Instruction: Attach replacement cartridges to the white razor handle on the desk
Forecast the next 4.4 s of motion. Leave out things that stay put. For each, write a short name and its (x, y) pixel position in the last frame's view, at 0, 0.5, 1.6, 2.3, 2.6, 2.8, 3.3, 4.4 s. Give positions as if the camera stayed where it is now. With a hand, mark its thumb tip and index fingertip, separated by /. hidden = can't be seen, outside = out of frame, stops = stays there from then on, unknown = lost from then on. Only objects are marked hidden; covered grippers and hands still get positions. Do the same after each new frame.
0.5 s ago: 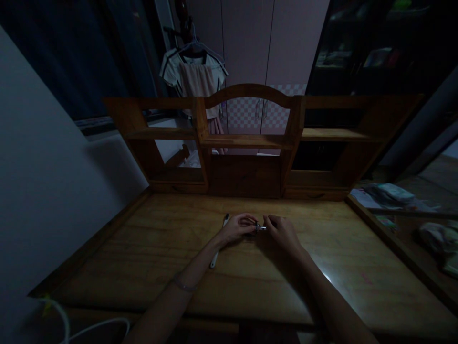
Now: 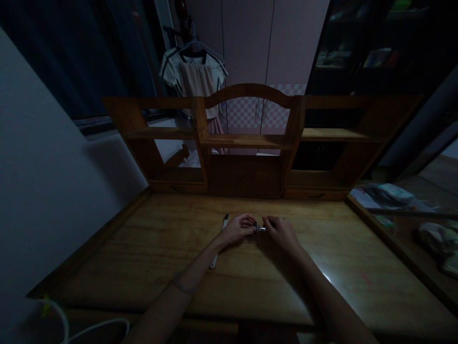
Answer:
silver razor with dark head: (261, 228) (261, 228) (262, 227) (262, 227) (263, 228) (263, 226) (270, 209) (372, 245)
white razor handle: (218, 247) (218, 247) (218, 247) (218, 247) (218, 247) (218, 247) (218, 247) (364, 279)
clear razor cartridge case: (250, 236) (250, 236) (250, 236) (250, 236) (250, 236) (250, 236) (250, 236) (356, 251)
left hand: (257, 231)/(256, 223) (257, 231)/(257, 222) (257, 225)/(258, 221) (258, 227)/(258, 221) (258, 227)/(257, 221) (258, 226)/(258, 220) (229, 210)/(229, 211) (354, 263)/(351, 253)
right hand: (265, 218)/(264, 228) (266, 218)/(265, 228) (267, 216)/(265, 226) (268, 216)/(265, 226) (267, 216)/(265, 226) (267, 215)/(266, 225) (272, 213)/(269, 211) (372, 249)/(373, 248)

